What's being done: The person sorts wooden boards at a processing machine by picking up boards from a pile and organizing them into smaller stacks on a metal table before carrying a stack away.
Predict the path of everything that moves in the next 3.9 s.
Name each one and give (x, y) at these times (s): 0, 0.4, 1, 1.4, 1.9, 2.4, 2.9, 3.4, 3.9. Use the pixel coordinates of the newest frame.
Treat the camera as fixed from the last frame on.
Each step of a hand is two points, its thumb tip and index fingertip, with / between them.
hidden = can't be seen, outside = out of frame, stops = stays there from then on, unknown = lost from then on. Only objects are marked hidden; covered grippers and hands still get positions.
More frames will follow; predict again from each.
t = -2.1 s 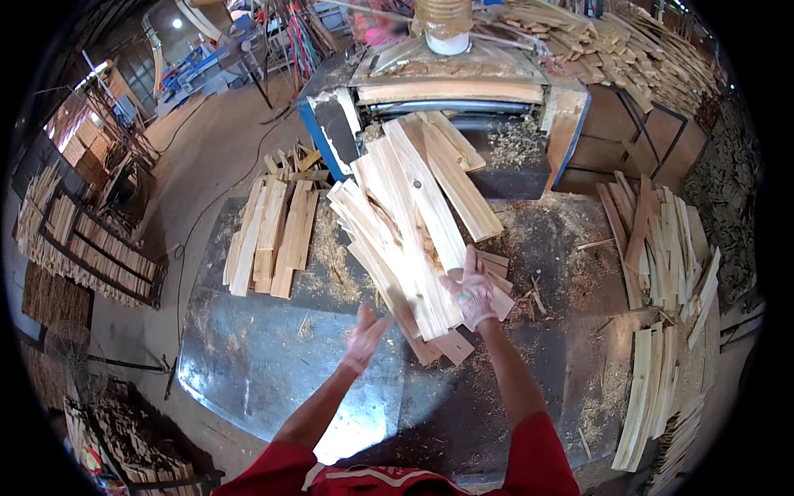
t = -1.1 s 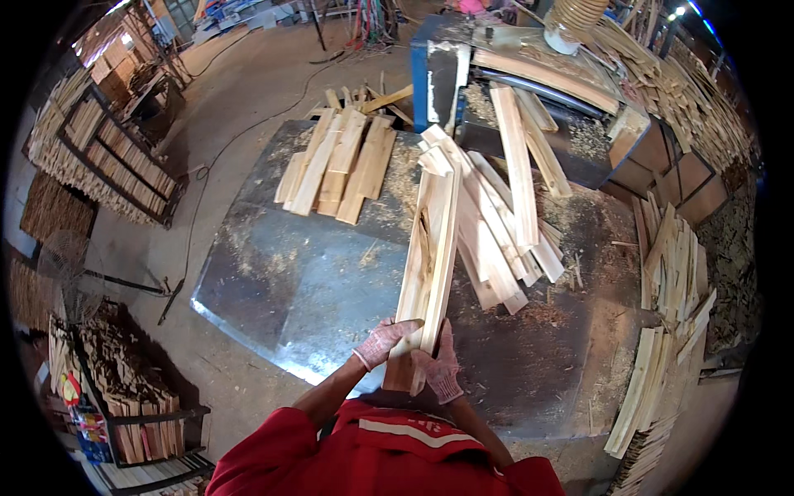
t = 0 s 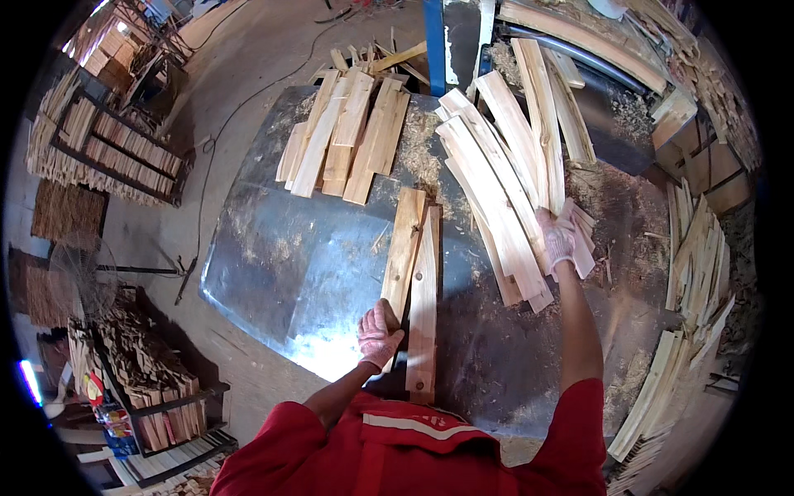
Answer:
wooden board with dark split: (402, 258) (403, 256) (413, 276) (412, 281) (350, 292) (399, 296) (426, 290) (426, 290) (425, 297)
wooden board with brown grain: (541, 130) (531, 184) (450, 401) (450, 401) (450, 401) (450, 401) (466, 326) (475, 324) (461, 300)
left hand: (401, 333)/(375, 303) (394, 326)/(364, 295) (384, 357)/(363, 321) (377, 368)/(365, 323) (333, 338)/(380, 315) (377, 311)/(411, 309) (410, 321)/(408, 322) (411, 324)/(410, 323) (429, 330)/(426, 317)
right hand: (538, 214)/(568, 207) (541, 267)/(565, 254) (433, 283)/(474, 254) (493, 280)/(480, 257) (459, 370)/(460, 366) (431, 319)/(428, 308) (460, 349)/(483, 334) (474, 358)/(502, 341) (455, 347)/(489, 329)

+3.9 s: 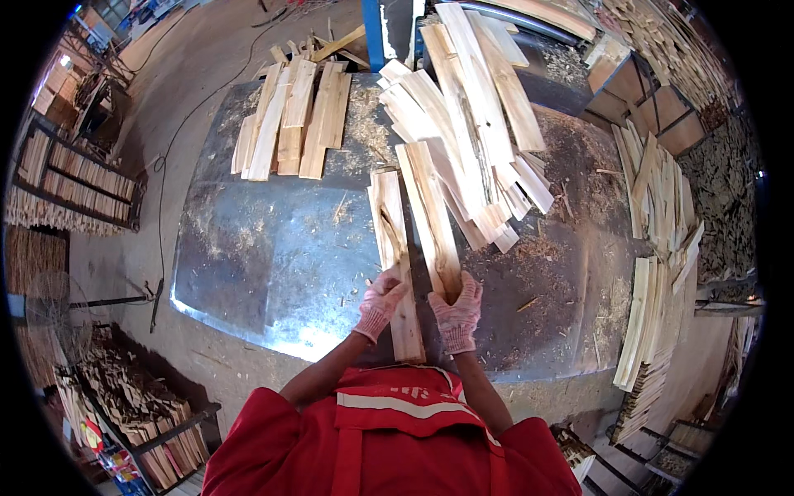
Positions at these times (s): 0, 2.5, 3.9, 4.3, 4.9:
wooden board with bark streak: (459, 118) (466, 148) (413, 197) (424, 254) (285, 88)
left hand: (405, 288)/(399, 278) (473, 233)/(470, 227) (401, 247)/(376, 222) (369, 275)/(361, 256) (296, 145)/(297, 132)
right hand: (434, 297)/(464, 274) (555, 258)/(555, 242) (457, 262)/(450, 246) (493, 250)/(477, 233) (535, 136)/(556, 118)

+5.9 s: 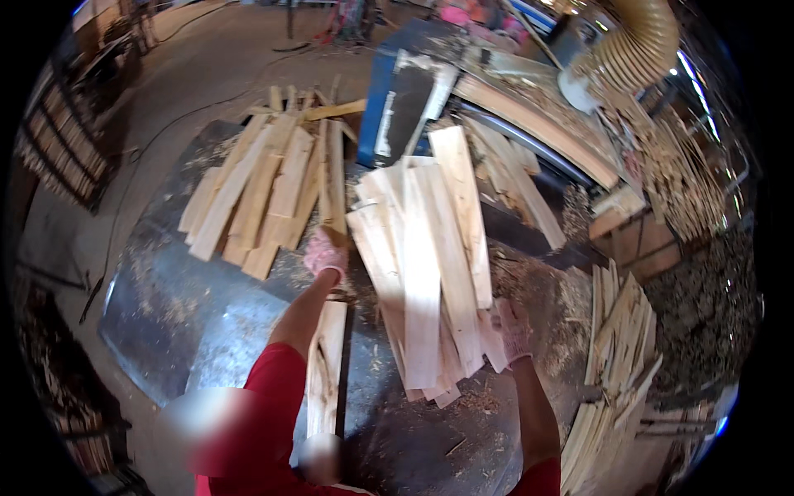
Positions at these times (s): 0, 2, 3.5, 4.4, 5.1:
wooden board with bark streak: (331, 180) (308, 145) hidden hidden hidden
wide pale wooden board: (422, 279) (425, 306) (390, 330) (315, 387) (311, 390)
yellowish wooden board: (465, 217) (465, 217) (441, 230) (464, 359) hidden
left hand: (343, 240)/(325, 236) (318, 168)/(321, 173) (365, 357)/(385, 354) (309, 411)/(310, 405) (323, 420)/(279, 392)
right hand: (501, 304)/(497, 302) (437, 387)/(429, 376) (480, 321)/(491, 314) (458, 436)/(456, 429) (516, 305)/(541, 279)

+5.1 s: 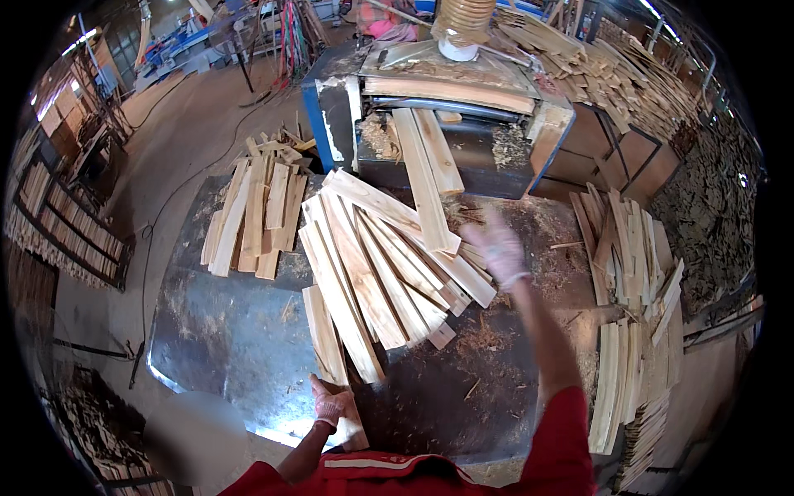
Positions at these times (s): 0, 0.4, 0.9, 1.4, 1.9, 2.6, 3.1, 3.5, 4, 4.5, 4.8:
wide pale wooden board: (330, 360) (336, 358) (318, 358) (289, 380) (283, 367) (283, 367) (283, 367) (283, 367) hidden hidden hidden
long pale wooden board: (424, 180) (382, 205) (390, 289) (378, 291) (410, 301) hidden hidden hidden hidden hidden hidden
tan wooden board: (340, 304) (340, 304) (340, 304) (340, 304) (340, 304) (324, 304) (321, 336) (289, 357) (257, 375) (290, 374) (299, 428)
wooden board with reddish knot: hidden hidden hidden (340, 279) (340, 279) (340, 279) (340, 279) (341, 280) (335, 336) (339, 339) (256, 347)
left hand: (351, 392)/(308, 374) (357, 392)/(329, 378) (324, 374)/(306, 368) (305, 387)/(278, 375) (369, 349)/(379, 338) (360, 346)/(356, 343) (338, 373)/(338, 358) (305, 391)/(307, 372) (262, 394)/(293, 380) (302, 413)/(290, 402) (289, 365)/(304, 359)
right hand: (467, 232)/(490, 206) (407, 284)/(420, 241) (442, 352)/(412, 337) (405, 371)/(413, 349) (410, 398)/(434, 375) (642, 306)/(653, 292) (374, 333)/(385, 298) (388, 332)/(396, 314) (388, 362)/(373, 365) (385, 383)/(364, 385) (317, 382)/(323, 373)

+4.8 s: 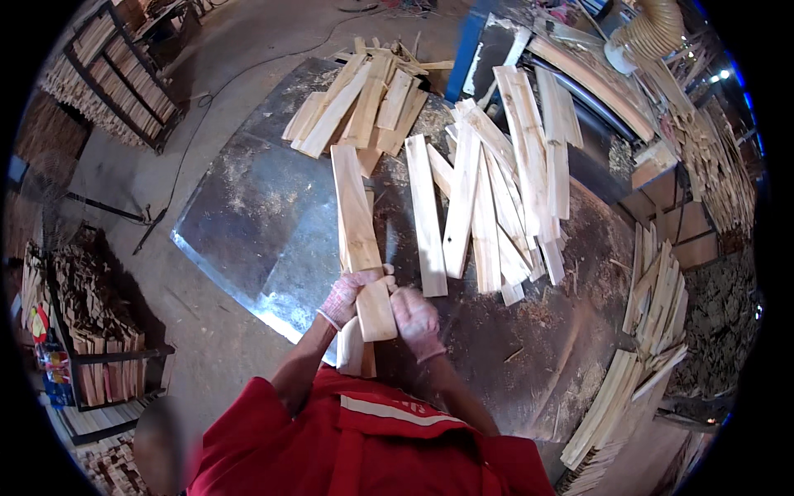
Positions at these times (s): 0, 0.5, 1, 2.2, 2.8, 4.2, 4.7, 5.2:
wooden board with reddish knot: (361, 242) (304, 241) (277, 253) stops
smooth whitish wooden board: (426, 217) (430, 200) (359, 217) (367, 235) (374, 260) hidden hidden hidden
light wooden board: hidden hidden (439, 205) (439, 205) (413, 251) (397, 268) hidden hidden
pale board with small knot: hidden hidden hidden (586, 152) (586, 152) (586, 152) (564, 162) (419, 283)
left hand: (377, 273)/(390, 271) (291, 282)/(297, 284) (354, 252)/(365, 246) (350, 282)/(342, 263) (375, 297)/(341, 276) (416, 300)/(419, 280) (406, 305)/(412, 295) (391, 294)/(388, 263)
right hand: (394, 299)/(399, 293) (440, 278)/(459, 248) (352, 302)/(363, 279) (480, 223)/(521, 208) (393, 334)/(421, 307) (442, 317)/(454, 301) (522, 235)/(546, 222) (427, 355)/(423, 350)

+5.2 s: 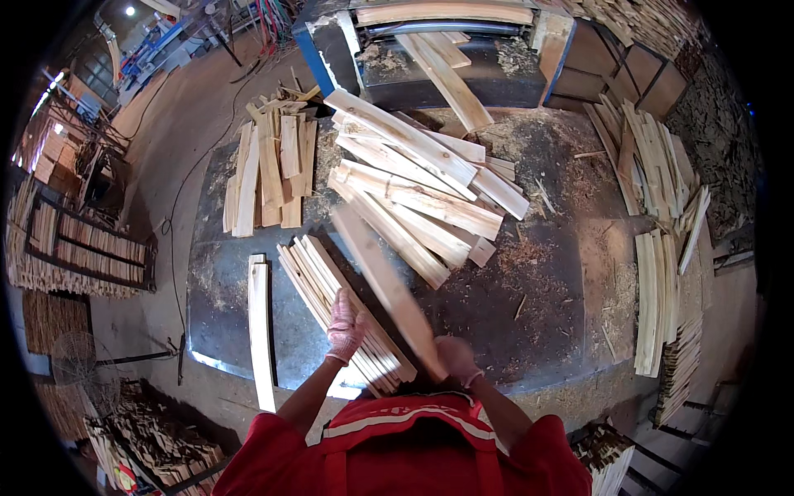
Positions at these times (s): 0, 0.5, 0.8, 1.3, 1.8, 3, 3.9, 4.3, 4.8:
pale board with small knot: (387, 291) (355, 301) hidden hidden hidden hidden hidden hidden hidden
knotty wooden board: (422, 201) (411, 196) (406, 212) (361, 258) (310, 318) hidden hidden hidden hidden
pinkish wooden board: (395, 236) (395, 236) (395, 236) (395, 236) (379, 238) (276, 267) hidden hidden hidden
light brown wooden board: hidden hidden hidden hidden hidden (392, 245) (358, 238) (309, 275) (272, 336)
narrow wooden board: hidden hidden hidden hidden hidden hidden (412, 218) (412, 214) (367, 300)
left hand: (368, 315)/(350, 290) (388, 322)/(381, 317) (404, 307)/(391, 285) (370, 311)/(369, 293) (347, 361)/(339, 347) (307, 297)/(315, 272) (383, 267)/(383, 257) (297, 288)/(315, 278) (271, 356)/(267, 356)
right hand: (437, 349)/(433, 346) (475, 229)/(486, 206) (458, 260)/(464, 250) (415, 292)/(426, 260) (441, 267)/(425, 270) (428, 311)/(440, 273) (395, 309)/(401, 278) (454, 235)/(478, 201) (409, 366)/(414, 344)

